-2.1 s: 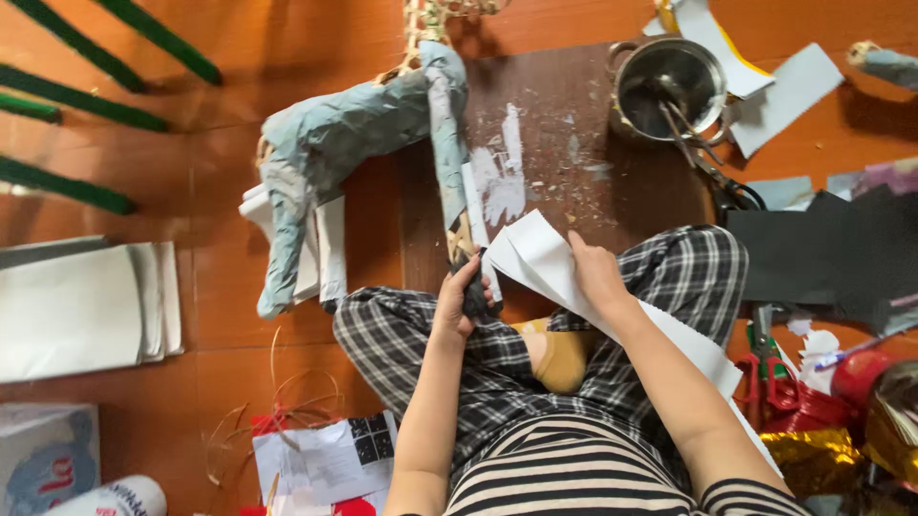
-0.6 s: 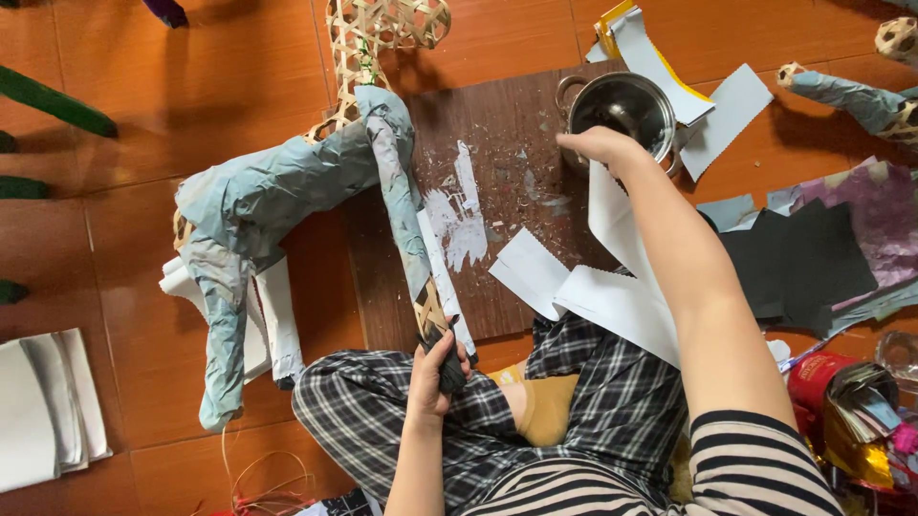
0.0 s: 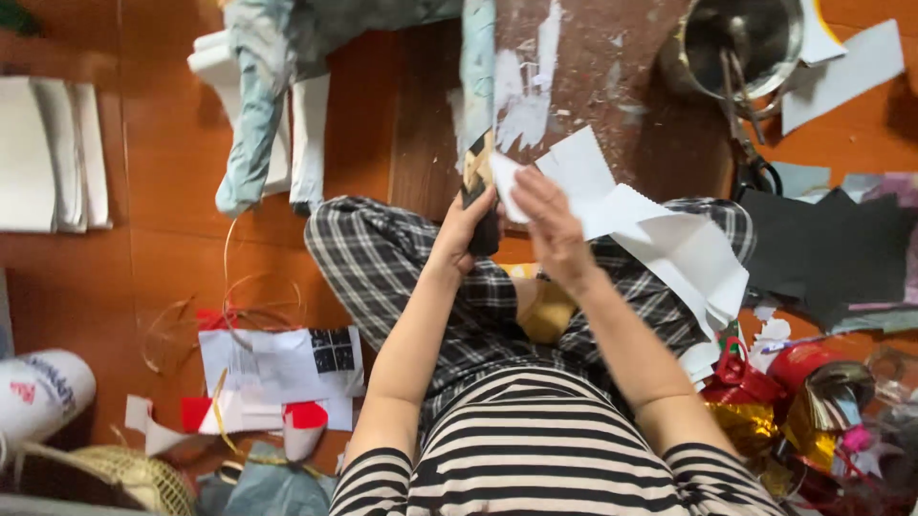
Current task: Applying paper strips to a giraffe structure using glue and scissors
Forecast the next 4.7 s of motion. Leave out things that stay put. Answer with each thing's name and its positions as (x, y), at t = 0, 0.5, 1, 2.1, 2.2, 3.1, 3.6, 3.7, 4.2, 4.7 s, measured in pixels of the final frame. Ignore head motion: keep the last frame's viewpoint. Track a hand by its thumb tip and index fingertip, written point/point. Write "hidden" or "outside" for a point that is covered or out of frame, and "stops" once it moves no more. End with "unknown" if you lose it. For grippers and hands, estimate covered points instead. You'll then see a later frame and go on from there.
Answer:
paper-covered bamboo giraffe frame: (394, 14) (358, 49) (358, 55) (368, 54) (366, 53) (394, 35) (396, 42) stops
long white paper strip with zigzag edge: (602, 218) (558, 230) (559, 243) (566, 210) (565, 211) (578, 177) (558, 180) (539, 185) (424, 177) (426, 113)
left hand: (490, 188)/(485, 195) (440, 217)/(451, 219) (460, 227)/(460, 228) (458, 234)/(466, 210) (490, 235)/(461, 204) (508, 240)/(477, 202) (526, 244)/(473, 194) (508, 252)/(446, 209) (417, 241)/(440, 259) (491, 185)/(455, 136)
right hand: (526, 210)/(509, 187) (473, 256)/(456, 223) (483, 262)/(474, 223) (504, 241)/(506, 243) (501, 238)/(503, 241) (494, 212)/(488, 201) (474, 195)/(474, 201) (473, 192)/(467, 191) (473, 199)/(463, 191) (469, 227)/(500, 175)

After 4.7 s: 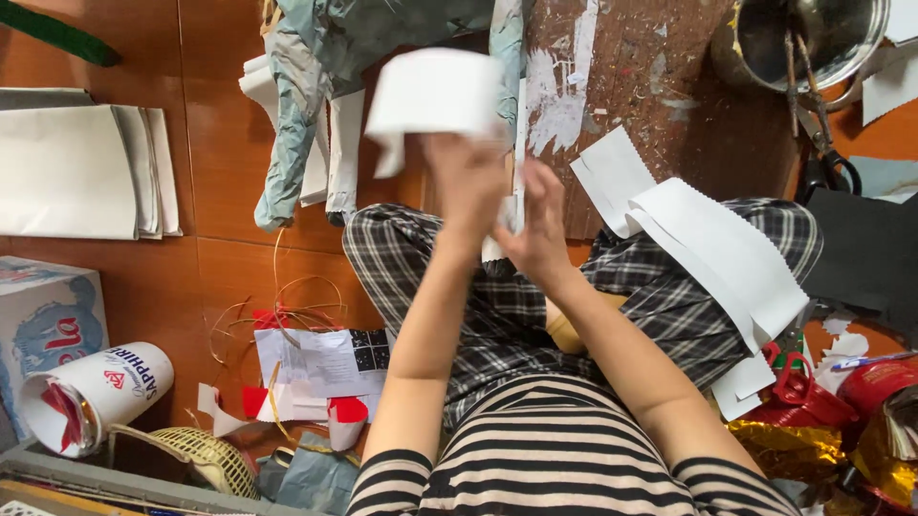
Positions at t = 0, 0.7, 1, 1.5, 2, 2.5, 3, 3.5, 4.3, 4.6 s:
paper-covered bamboo giraffe frame: (409, 22) (396, 4) (408, 6) (415, 7) (403, 1) outside outside outside outside (403, 4)
long white paper strip with zigzag edge: (438, 97) (567, 177) (556, 162) (465, 156) (555, 123) (518, 130) (498, 180) (534, 87) (498, 153) (499, 179)
left hand: (510, 169)/(469, 119) (538, 207)/(500, 176) (528, 208)/(493, 175) (479, 177)/(409, 159) (521, 163)/(490, 113) (511, 186)/(473, 139) (512, 204)/(452, 130) (568, 104)/(546, 14) (537, 161)/(470, 81) (494, 39)/outside
right hand: (490, 214)/(519, 159) (534, 182)/(534, 212) (531, 202)/(526, 183) (477, 188)/(491, 165) (525, 161)/(534, 196) (507, 167)/(508, 141) (480, 135)/(483, 128) (504, 124)/(538, 109) (491, 51)/(481, 78) (471, 110)/(520, 43)

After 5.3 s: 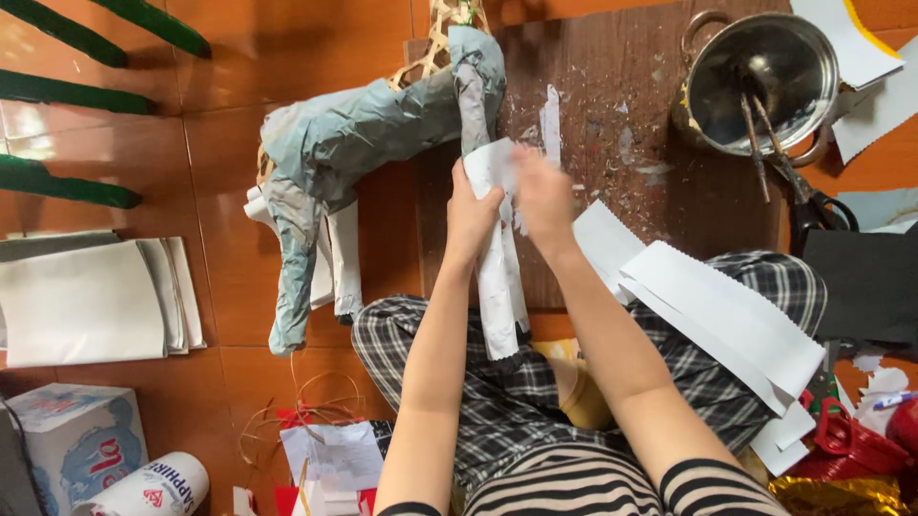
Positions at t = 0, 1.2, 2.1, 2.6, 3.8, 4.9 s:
paper-covered bamboo giraffe frame: (387, 123) (403, 129) (404, 115) (400, 111) (395, 112) (386, 115)
tong-like glue sticks: (759, 143) (779, 114) (504, 185) (492, 174) (741, 131) (762, 133)
left hand: (500, 190)/(466, 155) (465, 152)/(481, 150) (428, 146)/(471, 125) (420, 147)/(467, 122) (507, 156)/(471, 103) (279, 312)/(241, 313)
right hand: (519, 163)/(510, 150) (788, 159)/(799, 129) (580, 227)/(536, 195) (552, 201)/(522, 177) (742, 180)/(764, 150) (513, 323)/(524, 281)

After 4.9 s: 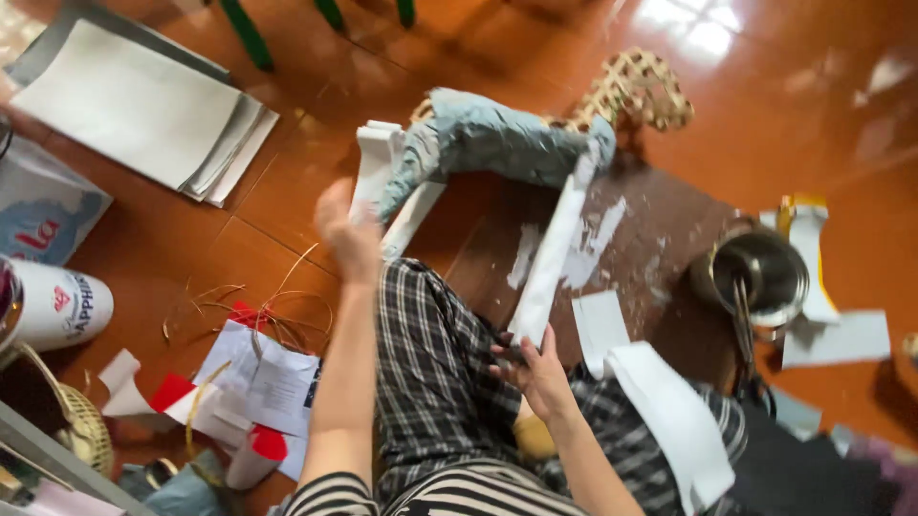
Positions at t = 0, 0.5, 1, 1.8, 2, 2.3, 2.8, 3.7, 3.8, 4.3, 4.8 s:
paper-covered bamboo giraffe frame: (519, 146) (604, 149) (625, 195) stops
long white paper strip with zigzag edge: (545, 272) (705, 232) (738, 281) stops
printed white sheet with black squares: (284, 387) (284, 387) (284, 387) (298, 345) (306, 351) (312, 386) (485, 409) (534, 396) (533, 397) (531, 392) (508, 335)
black paper square: hidden hidden hidden hidden hidden hidden hidden (799, 487) (794, 485) (846, 505) (607, 320)
left hand: (370, 204)/(349, 181) (497, 231)/(489, 213) (428, 265)/(420, 254) (284, 347)/(263, 333) (297, 341)/(257, 324) (302, 379)/(287, 367) (428, 351)/(443, 340) (518, 369)/(518, 369) (516, 370)/(516, 369) (522, 365)/(516, 361) (491, 311)/(488, 307)
right hand: (526, 339)/(545, 317) (744, 303)/(740, 296) (699, 353)/(707, 338) (551, 329)/(553, 324) (544, 340)/(542, 333) (528, 358)/(527, 351) (519, 400)/(521, 349) (740, 433)/(781, 451) (737, 435)/(776, 451) (806, 485)/(811, 481) (569, 343)/(573, 327)

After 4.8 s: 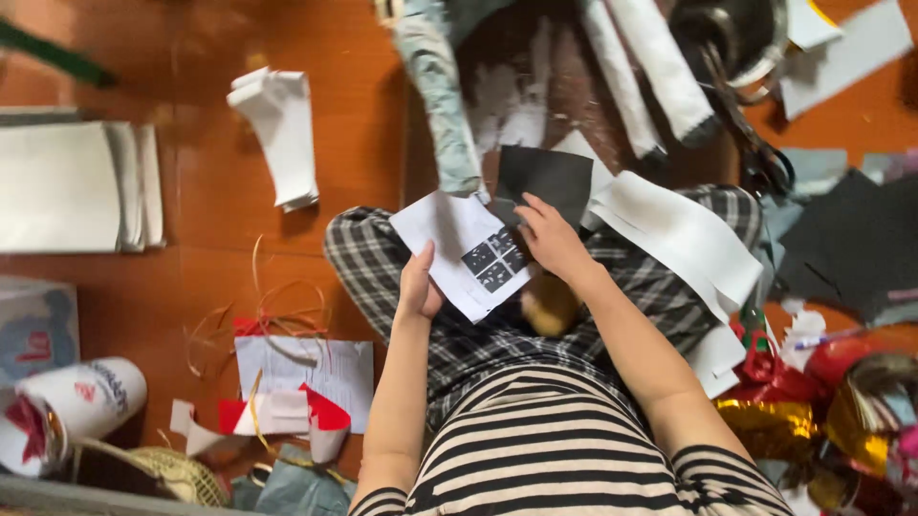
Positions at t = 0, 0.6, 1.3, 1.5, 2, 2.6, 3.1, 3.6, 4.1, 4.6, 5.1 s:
paper-covered bamboo giraffe frame: (495, 22) (495, 22) (481, 7) (471, 16) (470, 28) (468, 30) (468, 22) (459, 27) (432, 51) (435, 34) (444, 39)
printed white sheet with black squares: (463, 252) (431, 189) (475, 188) (476, 192) (496, 195) (485, 184) (471, 179) (473, 193) (454, 152) (462, 180) (455, 170)
black paper square: (544, 186) (521, 200) (521, 200) (521, 200) (521, 200) (521, 200) (521, 200) (521, 200) (521, 200) (542, 203) (552, 195)
left hand: (433, 239)/(433, 234) (389, 206)/(436, 179) (469, 164)/(449, 152) (467, 164)/(459, 150) (484, 174)/(472, 157) (495, 171)/(480, 153) (487, 171)/(480, 150) (484, 175)/(483, 147) (490, 169)/(471, 150) (482, 176)/(434, 137) (416, 161)/(407, 135)
right hand: (521, 228)/(517, 210) (470, 198)/(481, 196) (466, 167)/(485, 179) (459, 164)/(479, 178) (546, 153)/(533, 145) (487, 178)/(503, 194) (461, 161)/(485, 152) (424, 136)/(436, 74) (459, 163)/(476, 118) (562, 194)/(596, 175) (575, 187)/(587, 179)

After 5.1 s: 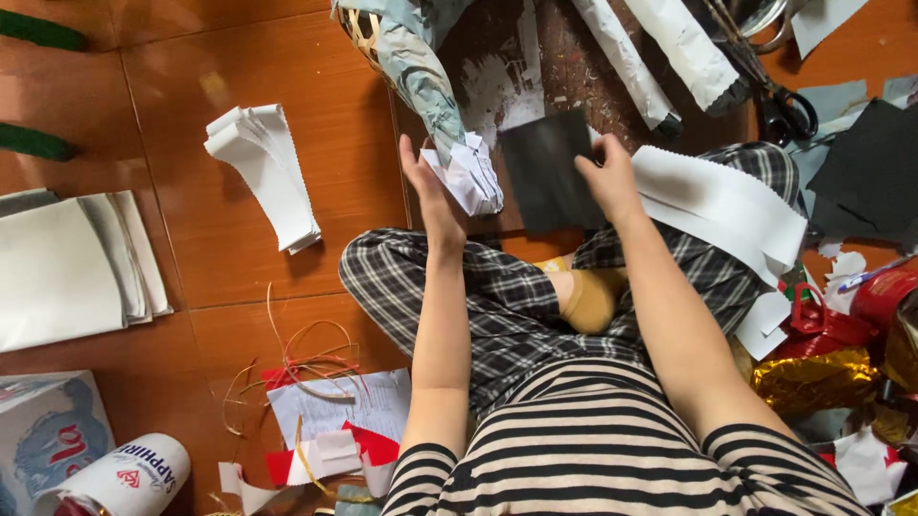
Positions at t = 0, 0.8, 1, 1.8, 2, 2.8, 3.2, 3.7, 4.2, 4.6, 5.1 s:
paper-covered bamboo giraffe frame: (430, 22) (430, 22) (430, 22) (430, 22) (430, 22) (430, 22) (420, 36) (418, 48) (413, 39) (402, 63) (404, 47)
printed white sheet with black squares: (468, 175) (468, 175) (468, 175) (468, 175) (468, 175) (452, 165) (442, 163) (443, 165) (444, 158) (450, 163) (452, 160)
black paper square: (552, 172) (537, 205) (503, 233) (467, 202) (472, 191) (494, 194) (496, 187) (503, 192) (508, 186) (523, 179) (506, 162)
left hand: (419, 164)/(399, 135) (496, 227)/(498, 227) (464, 231)/(471, 224) (429, 231)/(454, 198) (473, 206)/(453, 194) (486, 206)/(472, 196) (465, 174)/(457, 170) (463, 167)/(456, 149) (476, 166)/(474, 145) (489, 162)/(468, 149) (485, 161)/(468, 150)
right hand: (576, 160)/(588, 151) (508, 270)/(501, 250) (527, 217)/(533, 190) (485, 186)/(492, 182) (475, 171)/(484, 167) (476, 162)/(486, 159) (472, 157)/(480, 158) (470, 161)/(474, 153) (470, 145)/(473, 138) (504, 236)/(512, 220) (493, 171)/(512, 173)

